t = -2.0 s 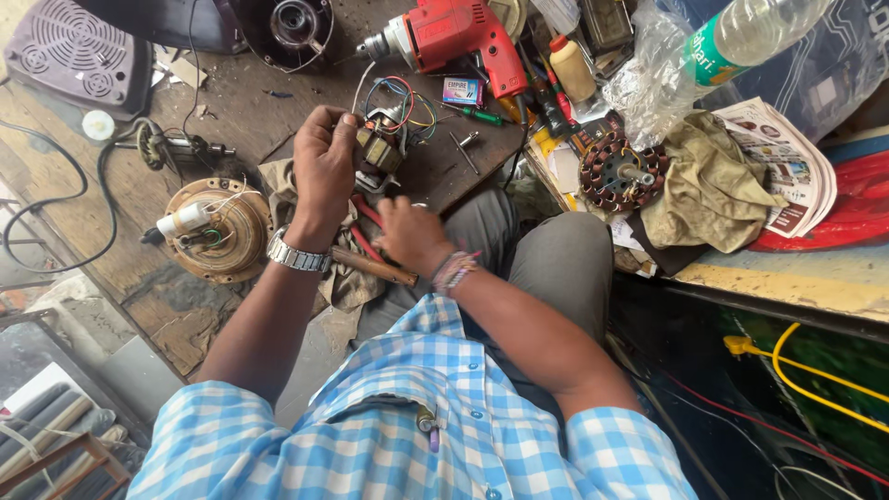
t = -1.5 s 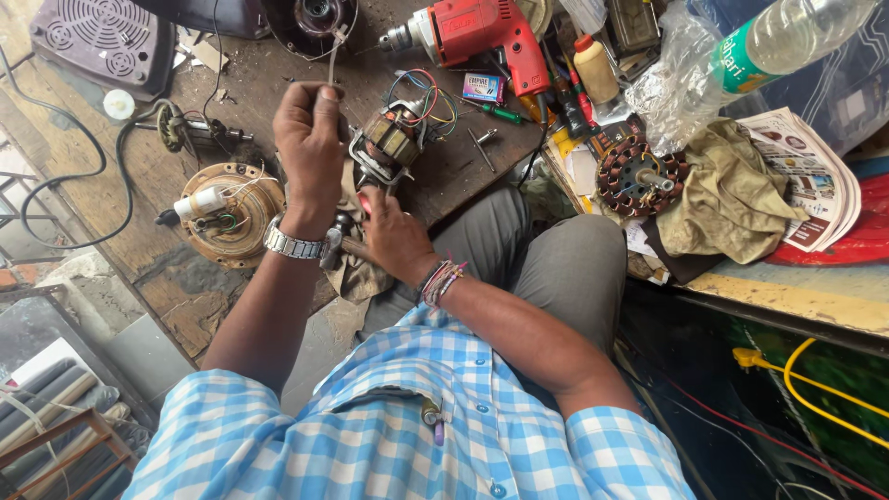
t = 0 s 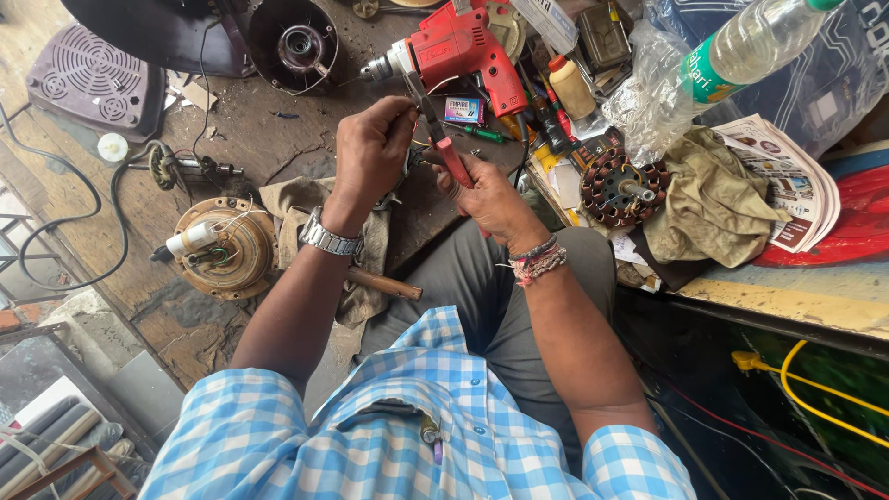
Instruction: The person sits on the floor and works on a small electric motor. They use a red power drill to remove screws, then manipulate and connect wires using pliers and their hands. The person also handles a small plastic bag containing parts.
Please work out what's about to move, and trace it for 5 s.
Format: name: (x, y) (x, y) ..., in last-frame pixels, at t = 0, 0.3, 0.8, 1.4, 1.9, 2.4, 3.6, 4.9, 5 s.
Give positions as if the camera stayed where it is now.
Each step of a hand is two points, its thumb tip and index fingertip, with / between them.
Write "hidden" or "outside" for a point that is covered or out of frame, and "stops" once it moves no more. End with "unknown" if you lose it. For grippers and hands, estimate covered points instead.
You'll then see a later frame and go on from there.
red-handled pliers: (443, 144) (442, 147) (518, 113) (451, 140) (443, 143) (456, 135) (461, 130) (451, 136) (452, 138)
thin white wire sleeve: (440, 85) (437, 91) hidden hidden hidden (418, 94) (426, 100) hidden hidden
left hand: (414, 111)/(414, 104) (412, 119)/(417, 113) (405, 167)/(420, 157) (381, 84)/(379, 74) (398, 100)/(398, 95) (404, 112)/(404, 108) (387, 94)/(393, 95) (410, 100)/(396, 63) (410, 103)/(396, 58)
right hand: (442, 188)/(432, 162) (434, 190)/(437, 169) (488, 147)/(484, 124) (443, 179)/(436, 148) (433, 186)/(427, 164) (442, 168)/(440, 165) (456, 145)/(452, 152) (439, 173)/(444, 147) (442, 173)/(444, 152)

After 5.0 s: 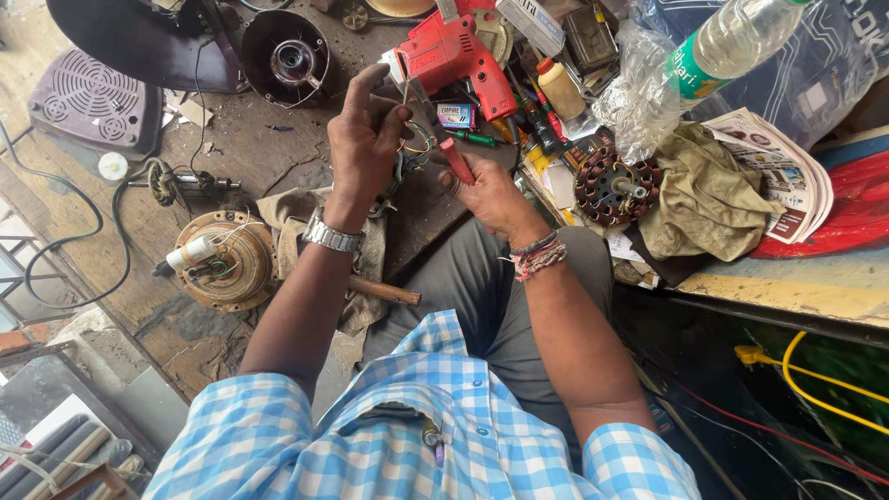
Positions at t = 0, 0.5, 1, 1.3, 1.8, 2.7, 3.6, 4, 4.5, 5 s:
red-handled pliers: (444, 143) (445, 142) (433, 152) (530, 108) (431, 164) (455, 131) (457, 133) (485, 105) (442, 162) (441, 168)
thin white wire sleeve: hidden (414, 111) (426, 104) (407, 100) (374, 94) (418, 93) (415, 102) (455, 62) (347, 109) (327, 106)
left hand: (402, 111)/(386, 68) (397, 126)/(401, 123) (399, 136)/(409, 129) (363, 176)/(370, 172) (366, 126)/(372, 127) (409, 121)/(404, 135) (408, 135)/(403, 156) (383, 197)/(386, 204) (373, 141)/(370, 132) (297, 94)/(300, 100)
right hand: (436, 178)/(438, 158) (441, 176)/(451, 172) (438, 187)/(441, 185) (513, 125)/(513, 127) (440, 202)/(444, 184) (459, 153)/(456, 144) (445, 157)/(454, 150) (470, 140)/(474, 147) (445, 189)/(469, 186) (444, 203)/(461, 190)

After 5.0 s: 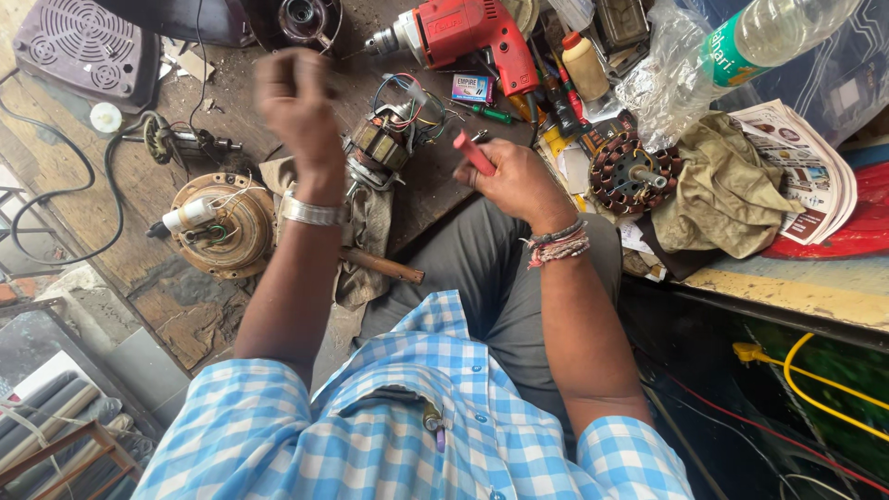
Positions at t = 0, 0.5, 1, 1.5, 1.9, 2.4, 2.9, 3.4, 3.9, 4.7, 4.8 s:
red-handled pliers: (461, 142) (401, 220) (418, 191) stops
thin white wire sleeve: (338, 68) (318, 64) (323, 67) (319, 62) (378, 63) hidden hidden hidden hidden hidden hidden
left hand: (308, 53)/(311, 60) (336, 89)/(337, 96) (344, 98)/(346, 106) (339, 94)/(341, 101) (387, 101)/(390, 103) (444, 130)/(445, 134) (415, 89)/(422, 82) (422, 84)/(429, 77) (421, 84)/(428, 79) (426, 83)/(436, 78) (427, 83)/(437, 78)
right hand: (455, 180)/(473, 167) (418, 247)/(408, 214) (415, 134)/(420, 114) (415, 125)/(427, 121) (506, 93)/(525, 72) (458, 111)/(459, 97) (461, 112)/(466, 95) (449, 121)/(450, 114) (447, 123)/(449, 115) (436, 134)/(441, 109) (436, 132)/(446, 111)

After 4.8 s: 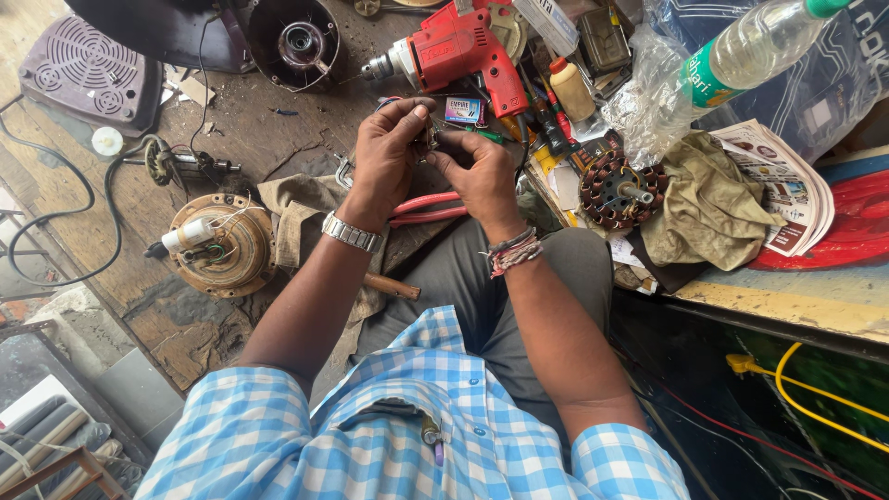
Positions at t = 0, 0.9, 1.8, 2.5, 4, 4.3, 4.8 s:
left hand: (421, 109)/(431, 104) (428, 111)/(434, 102) (428, 107)/(435, 98) (420, 102)/(423, 92) (430, 123)/(433, 123) (418, 120)/(420, 119) (428, 125)/(428, 119)
right hand: (430, 155)/(439, 135) (437, 154)/(433, 149) (438, 152)/(433, 146) (431, 155)/(430, 149) (447, 148)/(448, 143) (442, 147)/(446, 135) (441, 155)/(442, 149)

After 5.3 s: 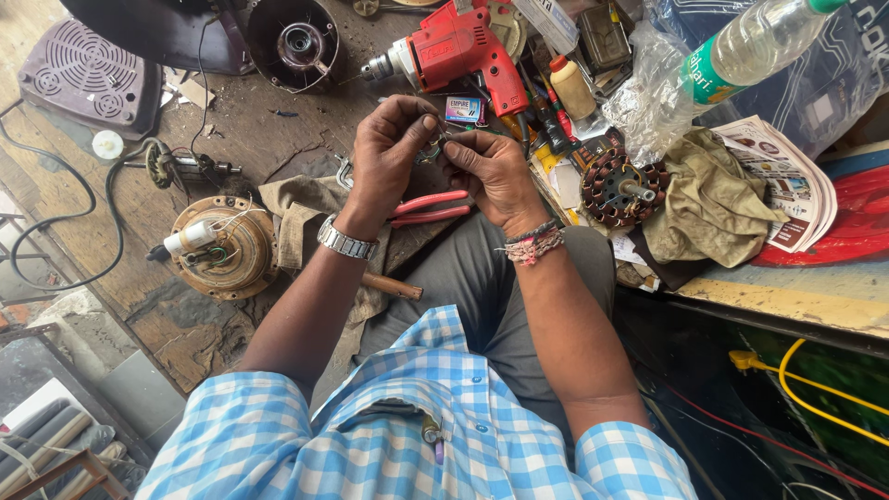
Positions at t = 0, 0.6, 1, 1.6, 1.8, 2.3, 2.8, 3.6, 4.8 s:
left hand: (432, 121)/(434, 113) (432, 113)/(434, 113) (390, 94)/(392, 96) (443, 135)/(447, 140) (427, 119)/(425, 122) (395, 99)/(396, 103) (445, 124)/(445, 107) (423, 141)/(426, 144) (441, 130)/(442, 142)
right hand: (453, 146)/(448, 144) (452, 135)/(459, 132) (446, 150)/(445, 146) (454, 148)/(451, 152) (445, 150)/(443, 154) (437, 168)/(434, 169) (457, 139)/(456, 137) (492, 114)/(495, 115) (474, 121)/(478, 117)

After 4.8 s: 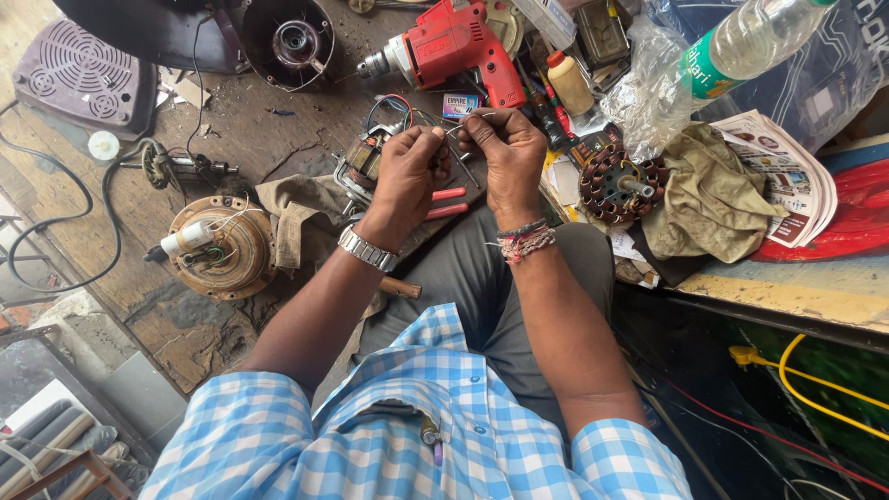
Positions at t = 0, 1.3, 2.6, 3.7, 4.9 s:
small electric motor with coloured wires: (365, 161) (365, 161) (373, 140) (353, 126) (368, 134)
left hand: (439, 127)/(440, 139) (439, 144)/(439, 150) (396, 157)/(334, 73) (407, 160)/(348, 79) (413, 156)/(350, 79)
right hand: (472, 118)/(476, 114) (457, 130)/(458, 132) (431, 144)/(429, 135) (417, 150)/(415, 146) (409, 143)/(409, 136)

